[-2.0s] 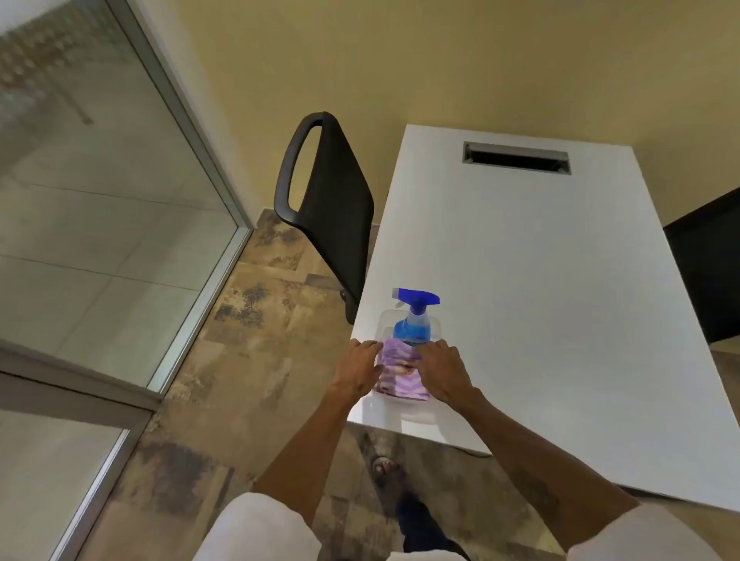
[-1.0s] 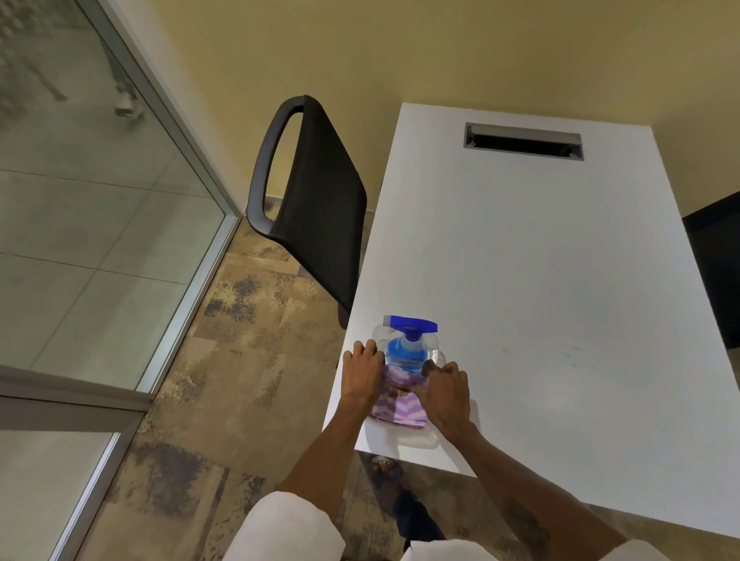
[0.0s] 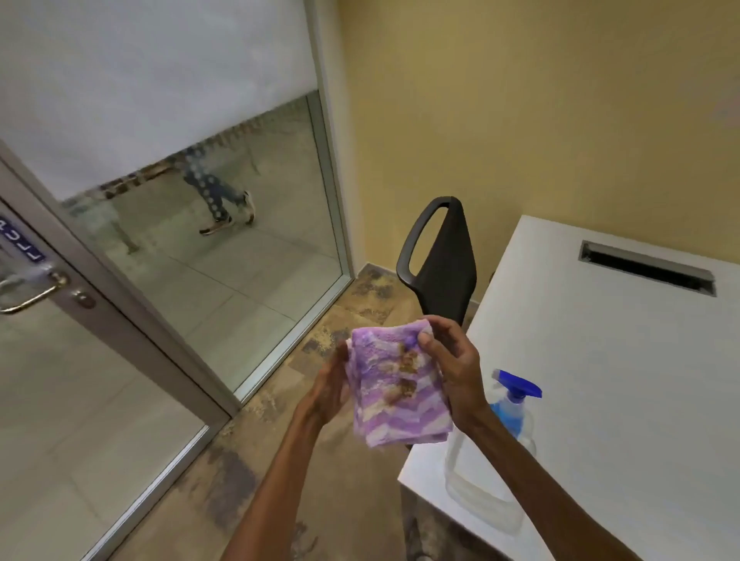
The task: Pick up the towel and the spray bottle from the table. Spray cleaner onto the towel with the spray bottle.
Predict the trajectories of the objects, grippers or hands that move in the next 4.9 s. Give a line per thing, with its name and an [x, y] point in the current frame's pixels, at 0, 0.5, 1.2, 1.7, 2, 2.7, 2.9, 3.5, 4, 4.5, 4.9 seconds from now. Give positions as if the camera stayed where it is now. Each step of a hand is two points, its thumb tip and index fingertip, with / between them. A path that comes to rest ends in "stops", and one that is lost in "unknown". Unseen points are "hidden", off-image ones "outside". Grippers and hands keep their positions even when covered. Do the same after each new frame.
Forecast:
purple and white striped towel: [397, 383] [319, 367] [299, 368] [324, 360] [322, 359] [267, 358] [252, 360] [173, 395] [128, 410] stops
blue spray bottle: [509, 409] [509, 409] [509, 409] [509, 409] [502, 414] [469, 379] [403, 398] [274, 446] [249, 453] [249, 459] [259, 465]
left hand: [359, 342]/[375, 340] [310, 346]/[320, 343] [275, 344]/[298, 351] [299, 335]/[317, 340] [297, 334]/[313, 338] [235, 339]/[260, 339] [215, 343]/[241, 340] [140, 381]/[173, 371] [97, 396]/[130, 383] [86, 403]/[117, 391] [79, 400]/[108, 390]
right hand: [424, 335]/[421, 323] [333, 314]/[339, 300] [482, 374]/[498, 337] [507, 405]/[521, 372] [506, 411]/[506, 396] [436, 348]/[446, 356] [364, 371]/[374, 362] [203, 423]/[198, 407] [149, 433]/[158, 426] [153, 435]/[171, 431] [173, 445]/[193, 449]

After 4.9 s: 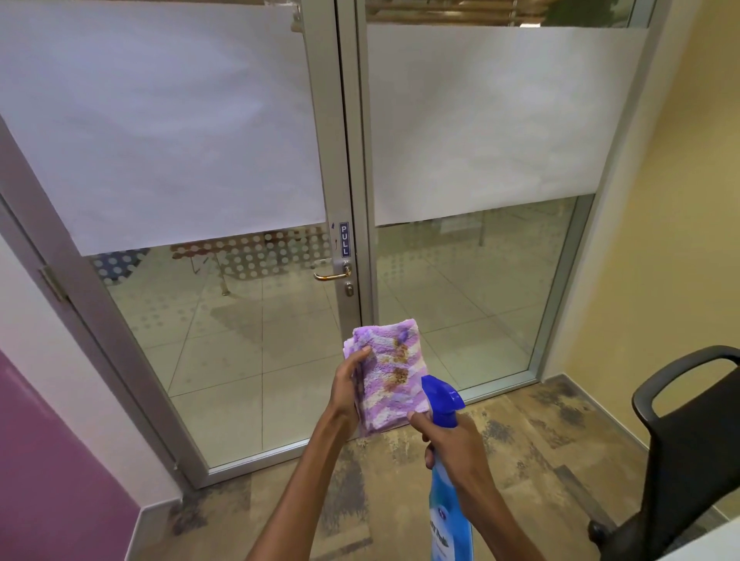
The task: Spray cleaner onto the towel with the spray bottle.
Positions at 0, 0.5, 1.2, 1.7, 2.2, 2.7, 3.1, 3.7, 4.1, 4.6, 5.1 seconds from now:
purple and white striped towel: [386, 375] [394, 376] [399, 372] [441, 395] [533, 453] [593, 480] [608, 496] [591, 488] [584, 480] [560, 455] [466, 412]
blue spray bottle: [446, 481] [462, 460] [464, 475] [522, 486] outside outside outside outside outside stops
left hand: [369, 352]/[383, 355] [373, 354]/[386, 356] [382, 349]/[392, 351] [424, 369]/[439, 370] [520, 423]/[531, 423] [570, 437]/[582, 442] [583, 449]/[596, 456] [566, 446]/[580, 452] [558, 438]/[569, 443] [534, 417]/[548, 420] [444, 378]/[461, 382]
right hand: [410, 417]/[419, 430] [425, 390]/[436, 403] [424, 416]/[431, 422] [492, 421]/[489, 421] [682, 506]/[693, 520] outside outside outside outside [714, 521]/[736, 472] [501, 409]/[478, 396]

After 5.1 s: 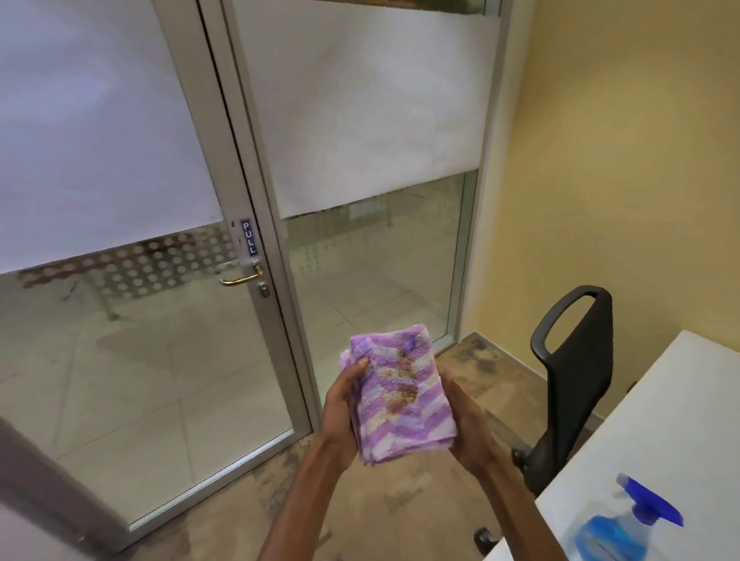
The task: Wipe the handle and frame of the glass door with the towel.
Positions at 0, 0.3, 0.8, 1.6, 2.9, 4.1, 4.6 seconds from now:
purple and white striped towel: [400, 393] [345, 394] [282, 373] [273, 278] [272, 225] [249, 225] [243, 224]
left hand: [375, 366]/[391, 365] [313, 366]/[335, 364] [259, 377]/[270, 372] [262, 278]/[259, 281] [236, 185]/[230, 167] [220, 177]/[223, 157] [222, 179]/[223, 158]
right hand: [431, 383]/[409, 375] [363, 369]/[344, 374] [299, 349]/[277, 356] [284, 259]/[261, 270] [286, 215]/[268, 217] [243, 217]/[257, 207] [228, 223]/[235, 203]

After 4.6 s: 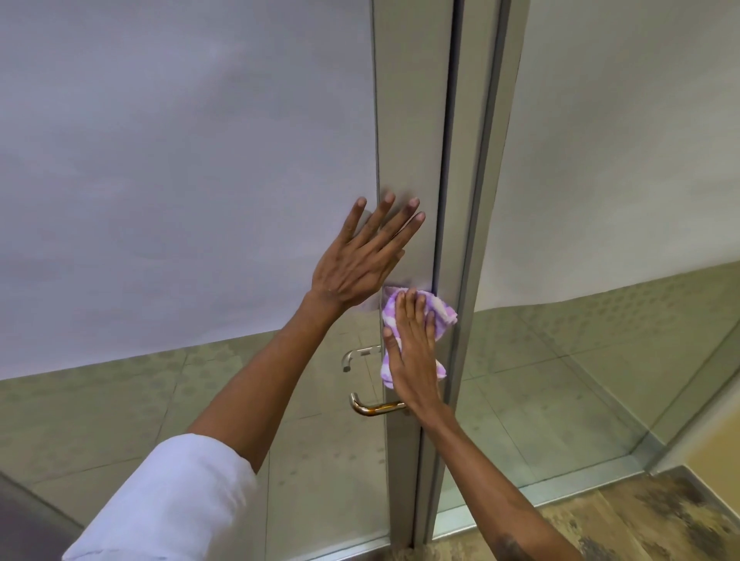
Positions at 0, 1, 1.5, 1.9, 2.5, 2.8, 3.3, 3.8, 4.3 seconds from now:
purple and white striped towel: [416, 333] [422, 361] [424, 378] [428, 387] [414, 404] [406, 406] [395, 397] [412, 392] [419, 440]
left hand: [401, 247]/[415, 210] [406, 252]/[418, 210] [411, 258]/[421, 214] [415, 266]/[422, 216] stops
right hand: [390, 325]/[410, 291] [391, 365]/[396, 332] [393, 384]/[396, 352] [401, 389]/[398, 363] [394, 370]/[378, 386] [370, 398]/[356, 402] [357, 426]/[342, 411] [400, 431]/[375, 418] [418, 412]/[405, 396]

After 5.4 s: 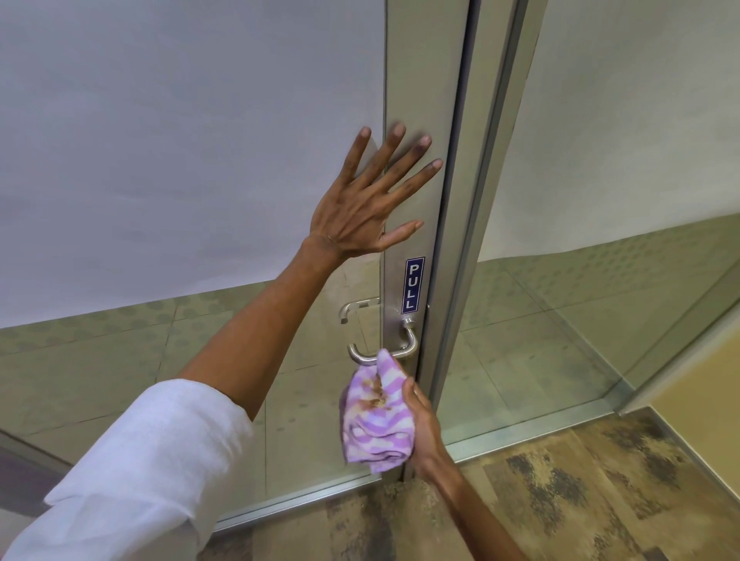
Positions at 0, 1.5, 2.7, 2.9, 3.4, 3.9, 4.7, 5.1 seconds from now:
purple and white striped towel: [378, 414] [372, 365] [443, 385] [451, 371] [418, 359] [402, 388] [471, 415] [481, 451]
left hand: [424, 215]/[431, 152] [423, 214]/[427, 153] [420, 215]/[427, 153] [420, 214]/[427, 152] [421, 215]/[427, 154] [420, 223]/[428, 163] [403, 367]/[451, 390] [459, 429]/[466, 415]
right hand: [402, 378]/[384, 376] [346, 366]/[331, 364] [458, 340]/[431, 358] [475, 336]/[444, 345] [448, 344]/[407, 353] [435, 363]/[405, 364] [510, 386]/[475, 400] [537, 410]/[477, 403]

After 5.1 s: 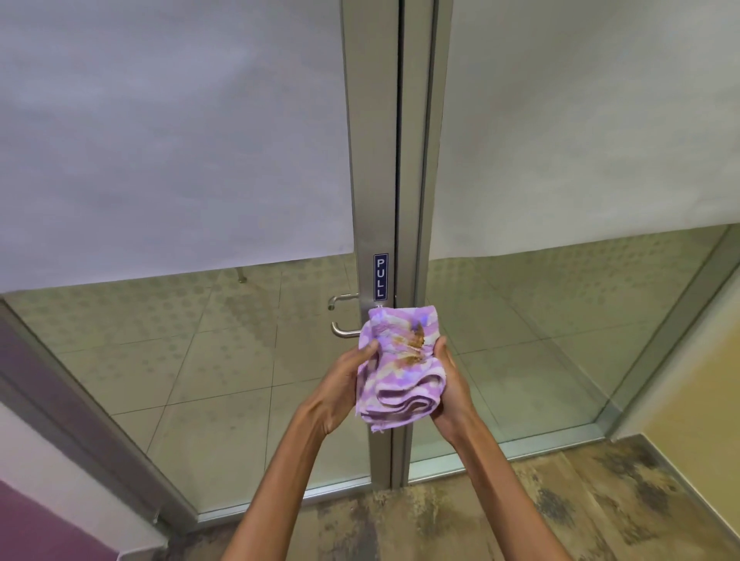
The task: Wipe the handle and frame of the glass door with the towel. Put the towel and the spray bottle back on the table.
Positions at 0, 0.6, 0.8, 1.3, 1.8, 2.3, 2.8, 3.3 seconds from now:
purple and white striped towel: [400, 367] [362, 450] [337, 525] outside outside outside hidden hidden
left hand: [381, 345]/[395, 348] [338, 461]/[349, 422] [306, 536]/[320, 461] outside outside outside outside unknown
right hand: [435, 337]/[403, 340] [394, 463]/[380, 425] [375, 543]/[372, 469] outside outside unknown

